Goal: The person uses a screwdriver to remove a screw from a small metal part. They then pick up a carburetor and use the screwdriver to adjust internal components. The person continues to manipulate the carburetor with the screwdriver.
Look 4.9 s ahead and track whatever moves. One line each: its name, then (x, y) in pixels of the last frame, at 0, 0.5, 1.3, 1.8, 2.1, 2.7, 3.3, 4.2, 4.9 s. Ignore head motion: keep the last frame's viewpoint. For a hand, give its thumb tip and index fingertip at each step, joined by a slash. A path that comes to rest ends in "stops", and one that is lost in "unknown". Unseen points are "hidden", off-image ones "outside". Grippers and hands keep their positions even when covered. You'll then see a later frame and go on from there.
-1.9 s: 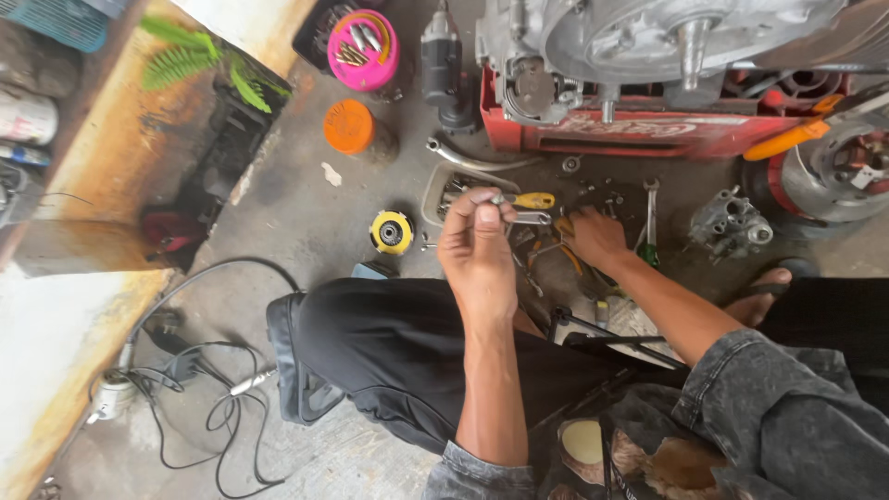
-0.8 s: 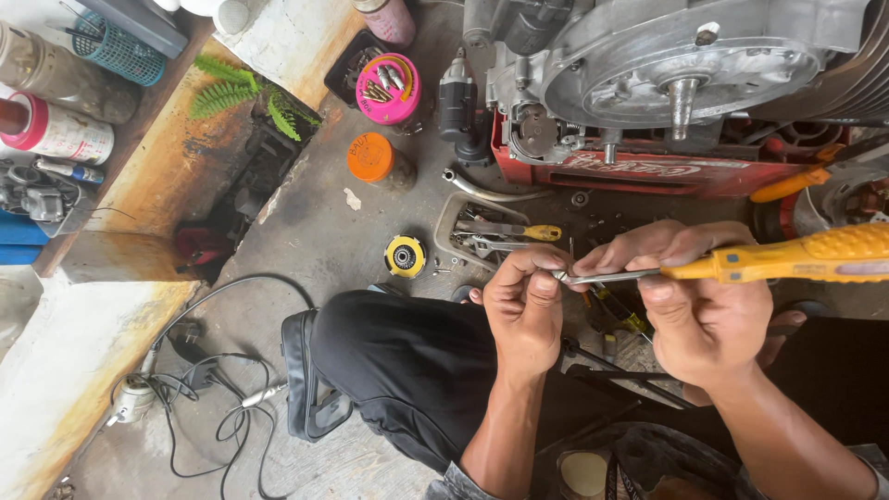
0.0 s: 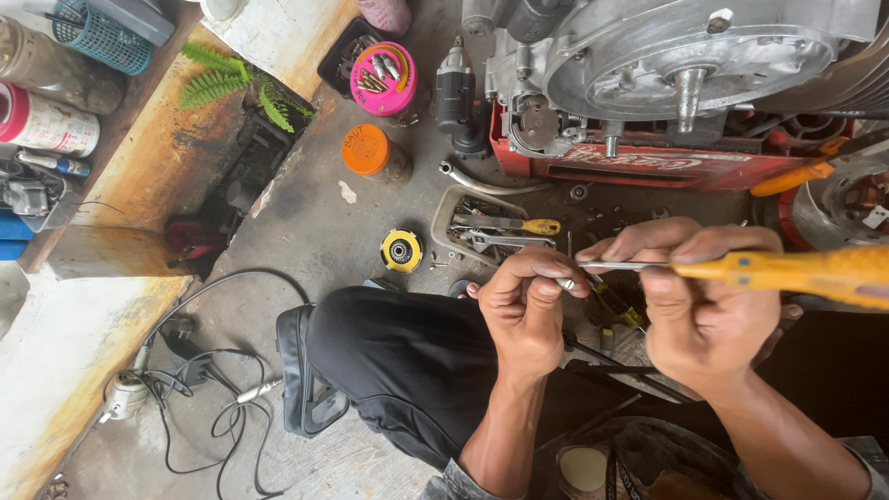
yellow-handled flat screwdriver: (764, 271) (756, 319) (693, 396) (681, 409) (684, 401) (690, 399) (691, 402) (739, 349) (734, 368)
right hand: (655, 274)/(691, 254) (651, 300)/(687, 287) (620, 309)/(647, 334) (623, 343)/(594, 290) (617, 331)/(614, 318) (620, 307)/(638, 336) (605, 326)/(632, 337) (629, 314)/(674, 305) (633, 326)/(665, 317)

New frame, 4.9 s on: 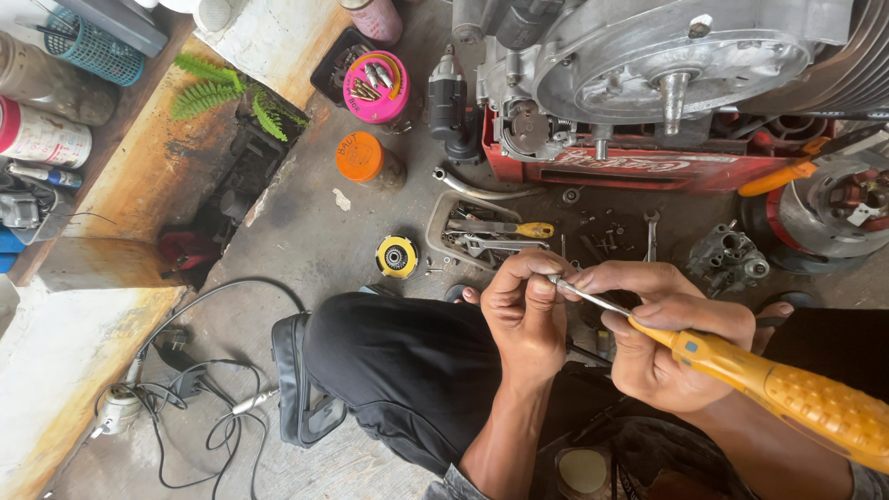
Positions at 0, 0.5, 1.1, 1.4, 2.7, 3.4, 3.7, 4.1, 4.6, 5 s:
yellow-handled flat screwdriver: (725, 361) (726, 365) (719, 370) (721, 370) (690, 219) (724, 244) (718, 225) (741, 241) (733, 282) (740, 227)
small cylindrical metal screw part (carburetor jet): (554, 278) (556, 278) (557, 278) (559, 280) (598, 260) (602, 275) (601, 272) (590, 278) (635, 245) hidden
left hand: (544, 280)/(557, 275) (545, 281)/(558, 276) (546, 280)/(559, 275) (549, 280)/(561, 278) (583, 272)/(586, 263) (581, 278)/(585, 273) (575, 275)/(581, 268) (568, 272)/(577, 267) (545, 249)/(569, 273) (517, 242)/(574, 216)
right hand: (627, 323)/(657, 313) (632, 324)/(660, 314) (624, 323)/(657, 318) (624, 323)/(660, 320) (623, 240)/(599, 233) (624, 265)/(607, 274) (621, 261)/(596, 264) (633, 247)/(595, 243) (630, 253)/(603, 250) (636, 219)/(605, 238)

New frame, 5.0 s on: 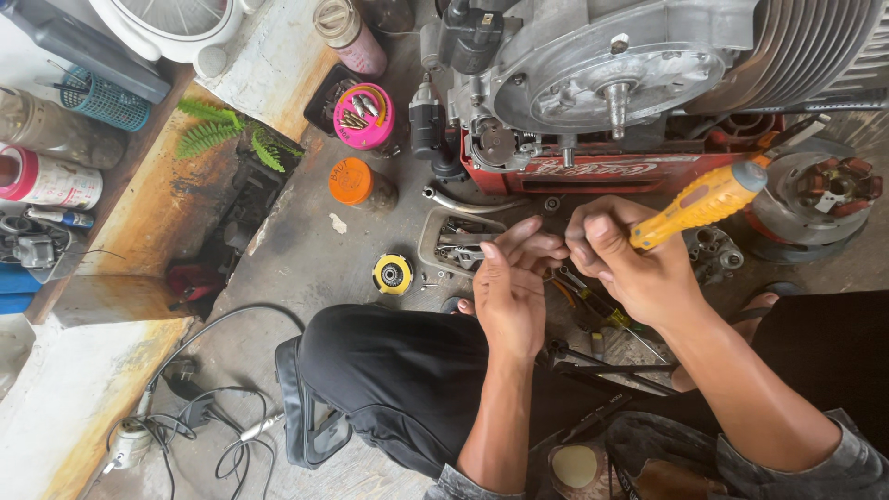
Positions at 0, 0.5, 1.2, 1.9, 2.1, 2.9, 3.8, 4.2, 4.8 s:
yellow-handled flat screwdriver: (681, 215) (683, 211) (674, 248) (733, 335) (706, 306) (593, 269) (633, 230) (665, 272) (624, 282)
left hand: (486, 245)/(536, 218) (479, 241)/(525, 217) (485, 240)/(526, 220) (488, 245)/(528, 224) (499, 245)/(534, 218) (587, 236)/(472, 177) (624, 172)/(605, 124) (672, 195)/(702, 198) (623, 211)/(652, 218)
right hand: (590, 216)/(565, 236) (602, 203)/(586, 230) (600, 224)/(596, 205) (631, 253)/(636, 237) (619, 234)/(604, 232) (606, 282)/(611, 224) (881, 119)/(853, 122) (853, 207)/(817, 198) (705, 255)/(737, 249)

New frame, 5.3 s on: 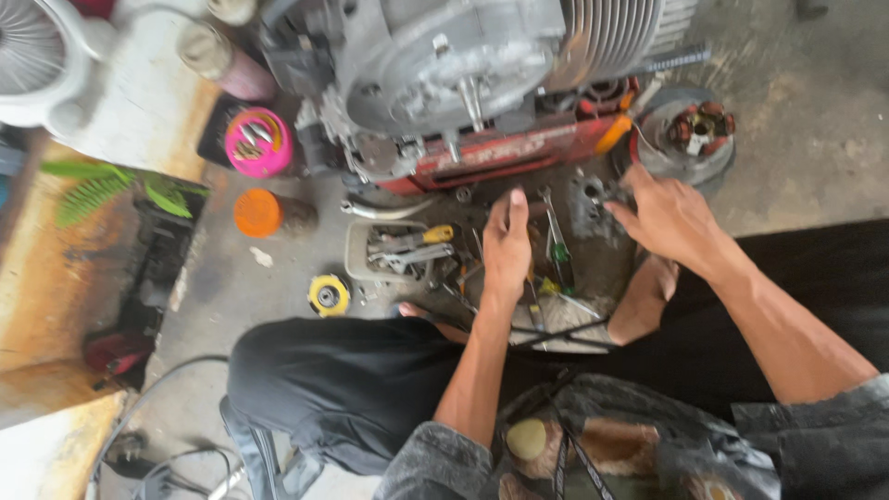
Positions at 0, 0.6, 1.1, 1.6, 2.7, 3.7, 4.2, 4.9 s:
small cylindrical metal screw part (carburetor jet): hidden hidden hidden (562, 209) (525, 261) (542, 218) (488, 261) hidden
gray metal carburetor: (597, 206) (512, 242) (496, 249) (491, 255) (495, 251) (495, 255) (485, 255) (485, 256)
left hand: (517, 194)/(520, 192) (441, 221)/(490, 166) (424, 240)/(489, 168) (422, 247)/(489, 173) (429, 245)/(487, 177) (429, 246)/(488, 175) (426, 246)/(482, 177) (423, 250)/(479, 180)
right hand: (612, 213)/(629, 190) (546, 243)/(547, 213) (574, 206)/(549, 194) (548, 241)/(544, 198) (537, 264)/(538, 252) (553, 223)/(567, 207) (495, 270)/(509, 262) (540, 254)/(534, 234)

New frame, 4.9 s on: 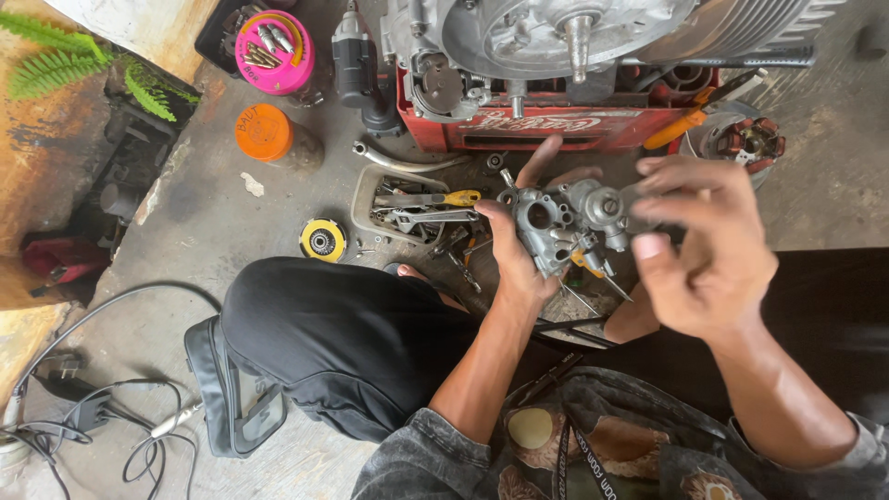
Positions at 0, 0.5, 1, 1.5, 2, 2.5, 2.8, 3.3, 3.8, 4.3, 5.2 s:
yellow-handled flat screwdriver: (583, 261) (600, 252) (626, 255) (808, 200) (745, 237) (740, 230) (743, 230) (743, 222) (742, 206) (734, 210) (723, 206)
left hand: (483, 206)/(557, 142) (472, 199)/(563, 163) (489, 185)/(571, 178) (501, 184)/(583, 174) stops
right hand: (647, 233)/(641, 210) (584, 259)/(600, 247) (613, 277)/(631, 252) (851, 202)/(873, 150) (716, 254)/(761, 213) (702, 245)/(758, 234) (701, 243)/(767, 216) (701, 232)/(758, 208) (666, 237)/(701, 182) (624, 235)/(675, 198) (664, 232)/(694, 173)

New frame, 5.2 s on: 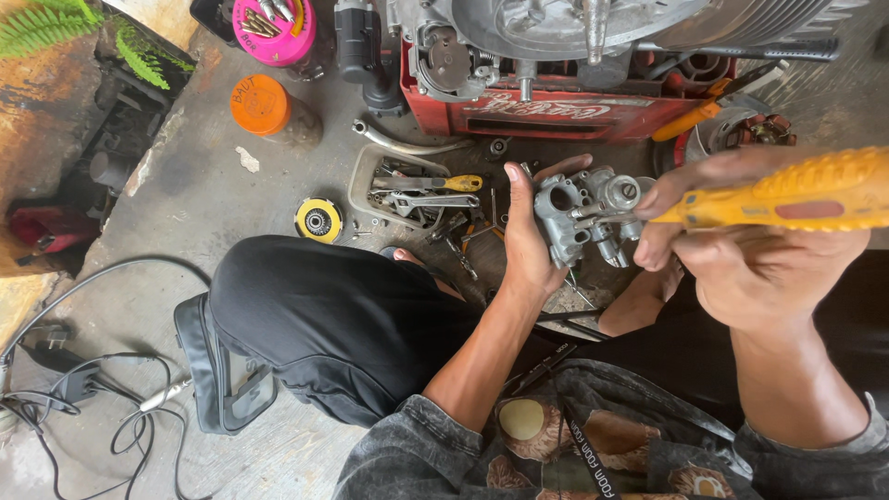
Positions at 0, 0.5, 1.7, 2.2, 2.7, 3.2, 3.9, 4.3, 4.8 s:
yellow-handled flat screwdriver: (743, 203) (744, 200) (744, 200) (749, 192) (749, 199) (751, 196) (752, 192) (753, 187) (749, 183)
right hand: (677, 228)/(715, 166) (722, 219)/(704, 170) (690, 222)/(708, 180) (708, 219)/(717, 167) (729, 233)/(717, 167) (727, 219)/(714, 170) (722, 228)/(723, 150) (714, 218)/(709, 170) (725, 207)/(718, 169)

